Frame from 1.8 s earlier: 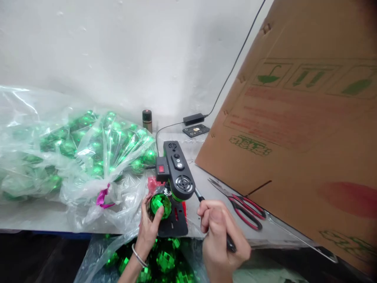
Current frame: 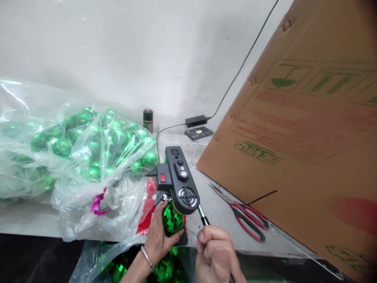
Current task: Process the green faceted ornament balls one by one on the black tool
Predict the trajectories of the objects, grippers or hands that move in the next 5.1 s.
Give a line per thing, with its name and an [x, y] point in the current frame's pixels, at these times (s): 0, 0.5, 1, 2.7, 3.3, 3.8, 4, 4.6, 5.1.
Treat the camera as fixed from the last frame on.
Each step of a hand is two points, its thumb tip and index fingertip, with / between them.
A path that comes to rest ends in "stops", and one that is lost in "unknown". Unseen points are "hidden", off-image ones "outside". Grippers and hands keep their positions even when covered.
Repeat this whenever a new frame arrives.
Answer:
green faceted ornament ball: hidden hidden hidden hidden [156, 213] [171, 217] [172, 218] [172, 215] [163, 207]
black drill press lever handle: [217, 252] [216, 250] [216, 252] [216, 248] [226, 246] [224, 248] [225, 248] [227, 244] [227, 245]
right hand: [219, 244]/[201, 262] [219, 243]/[200, 260] [218, 245]/[197, 259] [213, 234]/[201, 256] [219, 225]/[207, 253] [217, 230]/[207, 255] [218, 231]/[206, 254] [219, 223]/[204, 245] [220, 224]/[207, 251]

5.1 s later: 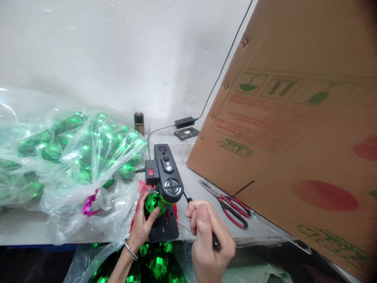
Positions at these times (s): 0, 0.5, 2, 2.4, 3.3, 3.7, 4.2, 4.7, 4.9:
green faceted ornament ball: [155, 204] [157, 209] [162, 209] [165, 213] stops
black drill press lever handle: [204, 223] [203, 224] [204, 223] [204, 223] [204, 224] [204, 225] [201, 232] stops
left hand: [156, 205]/[149, 193] [162, 211]/[152, 195] [167, 216]/[154, 198] [168, 222]/[156, 202] [170, 223]/[161, 200] stops
right hand: [199, 207]/[188, 231] [199, 208]/[187, 231] [200, 206]/[190, 232] [200, 205]/[190, 231] [200, 207]/[190, 233] [200, 210]/[191, 237] [197, 223]/[187, 240] stops

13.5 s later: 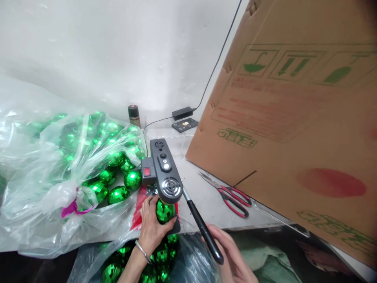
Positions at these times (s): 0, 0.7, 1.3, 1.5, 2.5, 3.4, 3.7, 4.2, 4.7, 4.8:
green faceted ornament ball: [166, 211] [166, 211] [166, 210] [166, 211] [166, 209] [155, 256] hidden hidden hidden hidden
green faceted ornament ball: [119, 196] [119, 196] [119, 196] [119, 196] [119, 196] [119, 196] [123, 195] [134, 203] [161, 210] [163, 210]
black drill press lever handle: [203, 230] [206, 232] [207, 233] [207, 234] [205, 226] [205, 221] [203, 221] [205, 215] [202, 216] [203, 218]
left hand: [169, 216]/[159, 196] [172, 219]/[160, 197] [172, 218]/[160, 197] [172, 218]/[160, 197] [171, 216]/[161, 196] [149, 251]/[137, 219] [128, 194]/[122, 186] [127, 197]/[134, 191] [165, 217]/[153, 197] [166, 217]/[155, 197]

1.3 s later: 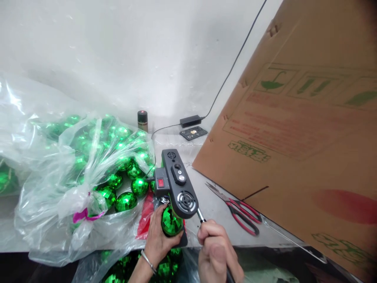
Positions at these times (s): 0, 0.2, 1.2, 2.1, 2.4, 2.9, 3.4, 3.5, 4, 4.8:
green faceted ornament ball: [172, 221] [172, 221] [172, 220] [160, 271] hidden hidden hidden hidden hidden hidden
green faceted ornament ball: [126, 203] [126, 203] [126, 203] [126, 203] [128, 201] [142, 212] [167, 220] [169, 221] stops
black drill press lever handle: [216, 250] [216, 251] [213, 242] [215, 237] [212, 237] [215, 230] [212, 232] [213, 234] [213, 240] [210, 247]
left hand: [178, 230]/[166, 205] [178, 230]/[166, 206] [177, 227]/[167, 204] [154, 264]/[142, 228] [133, 200]/[128, 191] [135, 205]/[140, 198] [170, 228]/[159, 206] [171, 227]/[161, 206] [178, 228]/[165, 204] [177, 228]/[166, 205]
right hand: [213, 239]/[200, 256] [210, 241]/[198, 255] [208, 238]/[196, 254] [211, 231]/[199, 254] [210, 232]/[198, 253] [213, 219]/[206, 249] [212, 224]/[205, 249] [212, 224]/[204, 247] [212, 231]/[201, 253] [206, 239]/[194, 249]

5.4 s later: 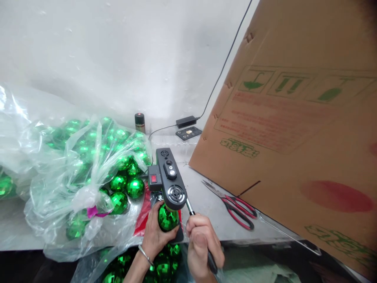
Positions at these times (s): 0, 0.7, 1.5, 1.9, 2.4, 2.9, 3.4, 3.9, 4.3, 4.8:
green faceted ornament ball: [135, 189] [135, 189] [135, 188] [137, 186] [150, 220] [163, 221] [153, 213] [166, 216] stops
black drill press lever handle: [204, 241] hidden hidden [206, 232] [208, 233] [208, 236] [210, 235] [209, 235] [208, 238] [206, 240]
left hand: [174, 225]/[164, 203] [177, 226]/[166, 202] [140, 199]/[137, 186] [144, 189]/[134, 174] [150, 216]/[145, 206] [166, 226]/[156, 204] [150, 211]/[147, 203] [168, 224]/[159, 203] [171, 224]/[161, 203] [172, 224]/[162, 203]

